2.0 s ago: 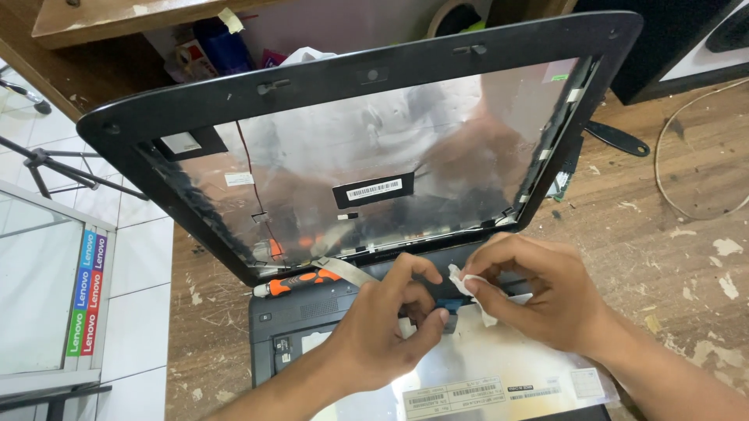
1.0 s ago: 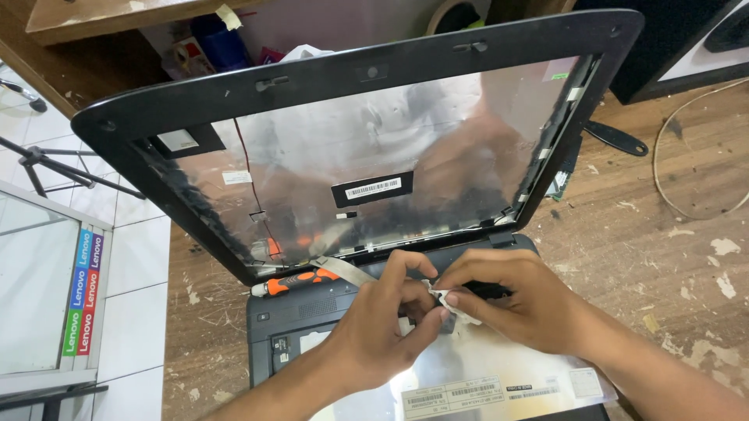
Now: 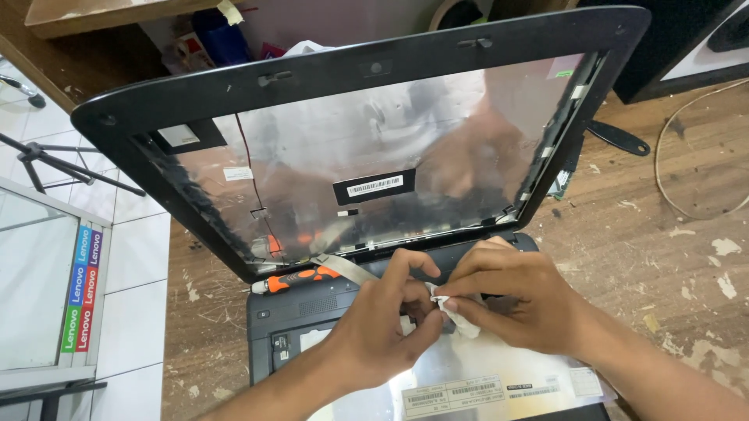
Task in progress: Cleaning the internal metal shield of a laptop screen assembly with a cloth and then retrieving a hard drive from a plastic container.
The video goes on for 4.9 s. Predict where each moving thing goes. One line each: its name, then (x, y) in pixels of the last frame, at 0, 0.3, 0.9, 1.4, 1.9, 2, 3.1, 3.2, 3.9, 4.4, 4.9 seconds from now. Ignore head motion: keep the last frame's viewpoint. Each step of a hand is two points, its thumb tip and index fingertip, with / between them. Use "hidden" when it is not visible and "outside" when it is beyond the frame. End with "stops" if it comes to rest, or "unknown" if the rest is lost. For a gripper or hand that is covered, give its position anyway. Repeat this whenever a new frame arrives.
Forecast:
crumpled white tissue: (459, 316) (461, 316) (465, 312) (480, 292) (469, 308) (469, 308) (487, 303) (490, 301) (490, 301) (492, 284) (487, 301)
right hand: (446, 305)/(441, 301) (449, 296)/(447, 301) (455, 301)/(449, 297) (469, 276)/(463, 271) (456, 300)/(443, 295) (454, 299)/(443, 296) (464, 308)/(449, 308) (462, 308)/(448, 308) (459, 304)/(472, 297) (464, 299)/(461, 287) (448, 307)/(445, 306)

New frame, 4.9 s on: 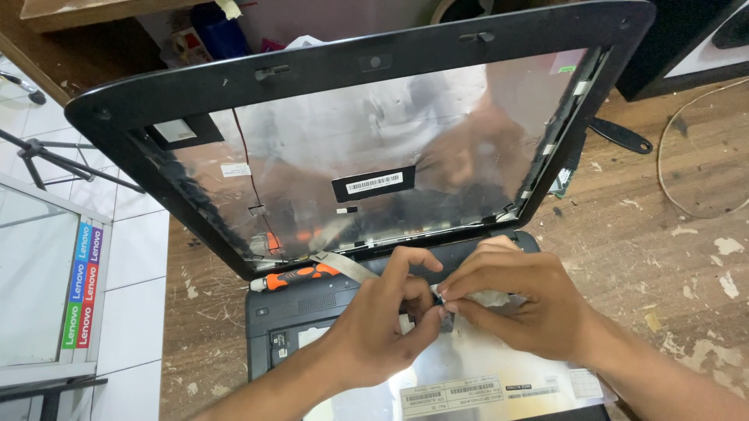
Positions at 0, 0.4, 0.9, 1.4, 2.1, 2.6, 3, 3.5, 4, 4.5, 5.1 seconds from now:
crumpled white tissue: (487, 299) (488, 295) (497, 283) (491, 291) (497, 287) (491, 291) (496, 289) (476, 282) (465, 296) (483, 305) (494, 297)
right hand: (448, 306)/(445, 304) (451, 304)/(453, 291) (459, 297)/(456, 274) (461, 302)/(445, 273) (463, 296)/(469, 291) (466, 301)/(448, 276) (463, 298)/(463, 288) (469, 277)/(473, 270) (459, 293)/(456, 299) (455, 299)/(455, 307) (458, 295)/(468, 300)

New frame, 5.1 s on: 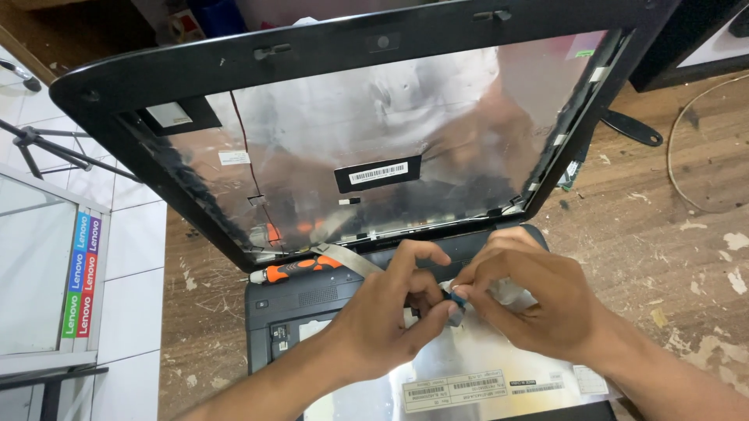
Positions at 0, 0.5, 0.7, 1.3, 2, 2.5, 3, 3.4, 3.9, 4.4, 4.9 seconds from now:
crumpled white tissue: (501, 291) (508, 285) (503, 281) (495, 292) (488, 309) (465, 310) (453, 288) (470, 294) (457, 291) (465, 295) (469, 297)
grey display ribbon cable with blue tab: (367, 269) (369, 269) (369, 269) (350, 259) (339, 256) (339, 256) (339, 255) (343, 256) (345, 256) (345, 256) (387, 285)
silver LCD panel with barcode labels: (461, 360) (461, 360) (461, 360) (455, 350) (449, 349) stops
left hand: (448, 307)/(443, 268) (461, 328)/(444, 271) (461, 320)/(445, 273) (441, 286)/(442, 264) (437, 270)/(431, 285) (430, 265)/(415, 286) (432, 266)/(427, 278) (432, 267)/(434, 278) (434, 270)/(441, 277) (437, 274)/(444, 274) (438, 276)/(431, 267)
right hand: (464, 289)/(475, 295) (466, 288)/(489, 288) (471, 280)/(484, 283) (468, 296)/(472, 291) (455, 310)/(447, 295) (454, 327)/(468, 328) (478, 313)/(459, 317) (470, 313)/(464, 294) (463, 303)/(459, 303) (461, 301)/(449, 309) (458, 306)/(451, 308)

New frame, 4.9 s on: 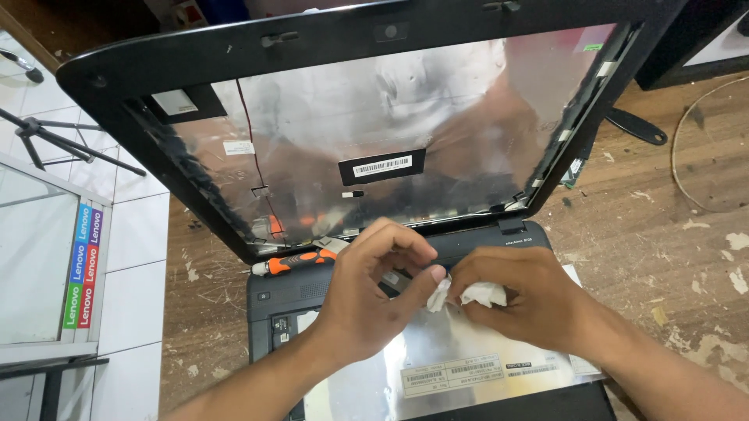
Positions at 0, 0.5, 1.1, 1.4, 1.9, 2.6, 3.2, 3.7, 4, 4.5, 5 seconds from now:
crumpled white tissue: (470, 292) (470, 293) (471, 293) (473, 291) (471, 290) (448, 302) (444, 302) (434, 316) (445, 319) (434, 318) (441, 321)
left hand: (440, 271)/(433, 262) (436, 265)/(432, 264) (443, 272)/(436, 253) (436, 279)/(440, 262) (431, 279)/(437, 257) (425, 265)/(415, 226) (426, 260)/(412, 223) stops
right hand: (459, 301)/(452, 302) (460, 303)/(450, 301) (463, 300)/(451, 300) (463, 299)/(454, 299) (465, 295)/(454, 298) (450, 310)/(436, 288) (444, 308)/(435, 289) (436, 306)/(429, 301) (457, 297)/(437, 307) (465, 315)/(426, 304) (472, 327)/(430, 306)

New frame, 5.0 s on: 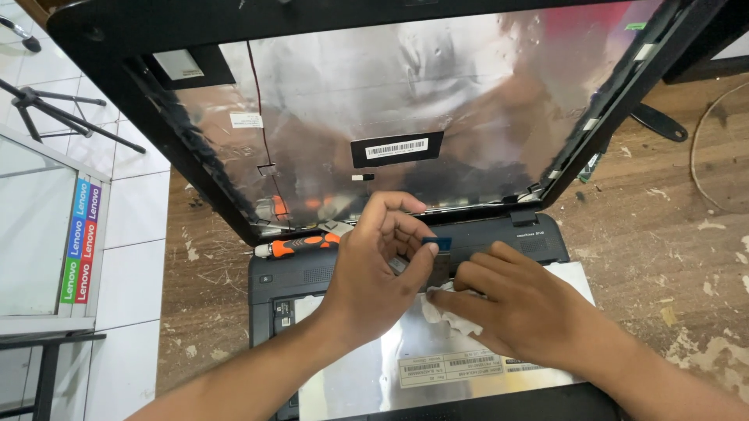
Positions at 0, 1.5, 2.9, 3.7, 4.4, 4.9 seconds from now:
crumpled white tissue: (447, 313) (444, 321) (444, 313) (454, 308) (451, 314) (429, 300)
right hand: (478, 321)/(438, 298) (459, 310)/(431, 299) (444, 307)/(456, 304) (456, 309)/(461, 304) (454, 324)/(466, 330) (442, 315)/(436, 308)

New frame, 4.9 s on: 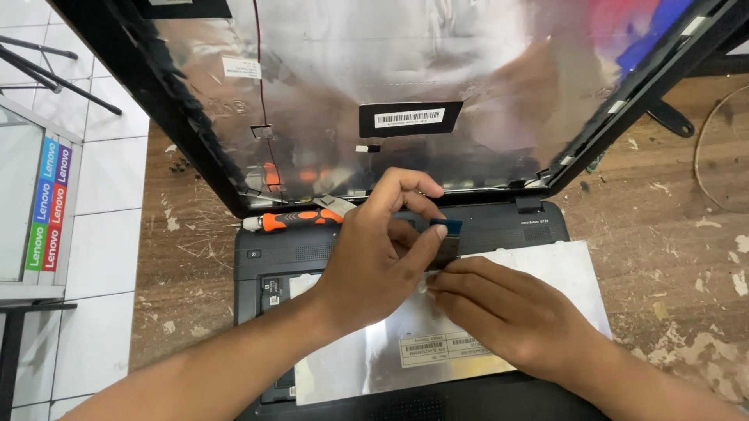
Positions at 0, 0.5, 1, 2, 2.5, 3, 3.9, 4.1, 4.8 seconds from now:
crumpled white tissue: (431, 284) (424, 290) (454, 289) (460, 285) (532, 248) (442, 276) (444, 272) (450, 271) (484, 279)
grey display ribbon cable with blue tab: (401, 246) (402, 246) (403, 245) (407, 250) (378, 231) stops
left hand: (440, 229)/(437, 200) (440, 230)/(437, 200) (440, 229)/(437, 200) (442, 234)/(439, 201) (462, 309)/(481, 319) (480, 367)/(472, 377) (480, 362)/(457, 374) (482, 363)/(457, 372) (482, 369)/(461, 369)
right hand: (444, 300)/(438, 293) (449, 291)/(438, 297) (465, 288)/(464, 298) (458, 290)/(478, 297) (529, 236)/(530, 231) (463, 285)/(455, 278) (459, 285)/(453, 279) (459, 281)/(462, 287) (472, 276)/(484, 285)

